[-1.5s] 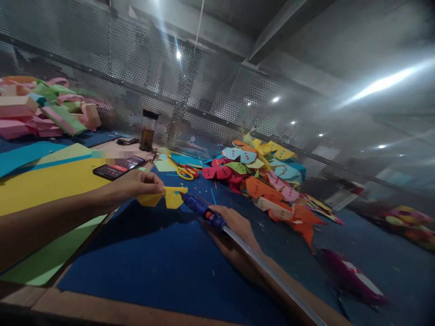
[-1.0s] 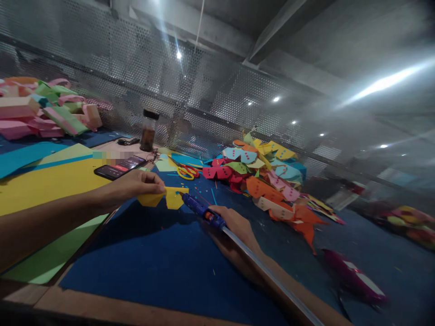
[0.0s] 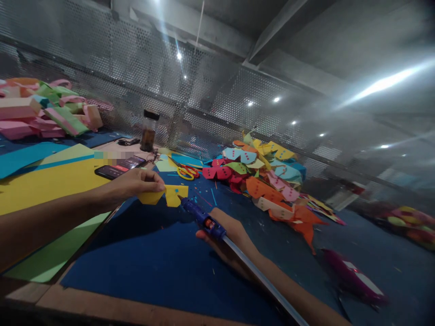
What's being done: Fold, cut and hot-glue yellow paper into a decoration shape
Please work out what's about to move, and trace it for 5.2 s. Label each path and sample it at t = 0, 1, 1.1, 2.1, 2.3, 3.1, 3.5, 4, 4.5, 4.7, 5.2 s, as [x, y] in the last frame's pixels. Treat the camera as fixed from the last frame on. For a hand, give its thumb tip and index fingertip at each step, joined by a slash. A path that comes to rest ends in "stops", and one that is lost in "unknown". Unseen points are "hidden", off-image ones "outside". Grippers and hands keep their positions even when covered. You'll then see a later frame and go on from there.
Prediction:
right hand: [195, 233]/[201, 228] [194, 233]/[201, 228] [195, 233]/[202, 228] [195, 232]/[202, 229] [195, 233]/[203, 229] [194, 233]/[203, 231] [195, 233]/[204, 232] [195, 231]/[206, 232] [195, 232]/[204, 232] [195, 233]/[204, 232] [196, 229]/[209, 230]

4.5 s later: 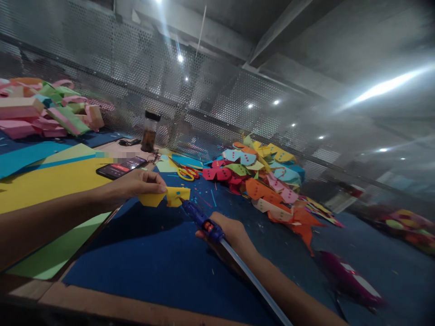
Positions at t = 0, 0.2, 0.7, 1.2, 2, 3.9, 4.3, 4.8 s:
yellow paper butterfly: [167, 196] [167, 195] [167, 194] [165, 190] [161, 180] [162, 184] stops
blue hot glue gun: [207, 225] [206, 225] [211, 222] [224, 207] [207, 191] [218, 195] stops
left hand: [172, 192]/[164, 193] [172, 193]/[163, 192] [170, 189]/[162, 192] [170, 186]/[162, 187] [166, 177]/[156, 179] [168, 180]/[158, 182] stops
right hand: [195, 232]/[204, 233] [195, 233]/[203, 233] [196, 230]/[209, 231] [209, 215]/[216, 226] [197, 199]/[205, 208] [209, 202]/[214, 211] [209, 202]/[213, 210] [212, 199]/[218, 209]

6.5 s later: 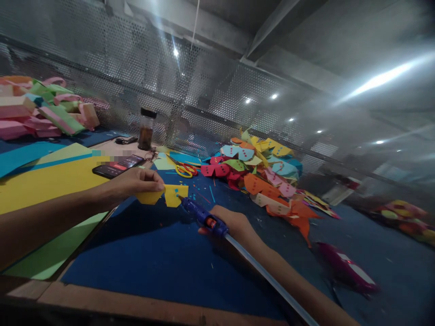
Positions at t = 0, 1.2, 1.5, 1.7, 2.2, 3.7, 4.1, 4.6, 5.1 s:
right hand: [197, 232]/[204, 227] [207, 234]/[203, 229] [207, 233]/[205, 231] [208, 232]/[206, 231] [210, 233]/[207, 233] [206, 232]/[204, 228] [205, 233]/[203, 229] [206, 229]/[205, 228] [206, 230]/[203, 228]

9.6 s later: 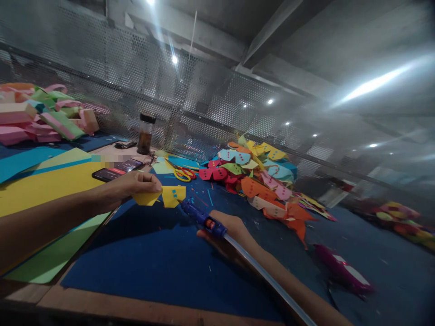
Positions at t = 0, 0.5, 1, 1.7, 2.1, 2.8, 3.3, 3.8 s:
blue hot glue gun: [207, 222] [206, 224] [206, 223] [212, 220] [211, 218] [221, 196] [212, 203] [217, 195]
right hand: [195, 233]/[205, 231] [195, 233]/[205, 234] [196, 234]/[205, 235] [198, 230]/[214, 234] [198, 229]/[215, 234] [209, 206]/[215, 213] [203, 212]/[208, 218] [207, 201]/[214, 211]

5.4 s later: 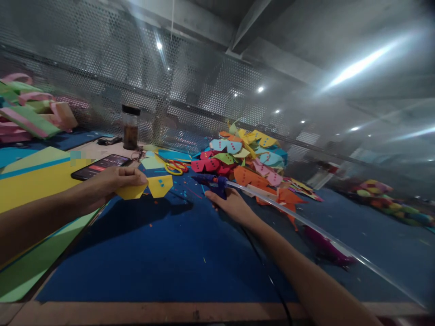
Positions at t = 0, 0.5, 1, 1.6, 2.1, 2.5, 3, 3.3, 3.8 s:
blue hot glue gun: [215, 183] [207, 202] [201, 207] stops
right hand: [203, 191]/[212, 200] [194, 215]/[206, 222] [188, 220]/[205, 225] [187, 220]/[203, 224] [187, 222]/[203, 226] [187, 221]/[205, 224] [186, 223]/[203, 225] [187, 222]/[205, 225] [189, 220]/[206, 224]

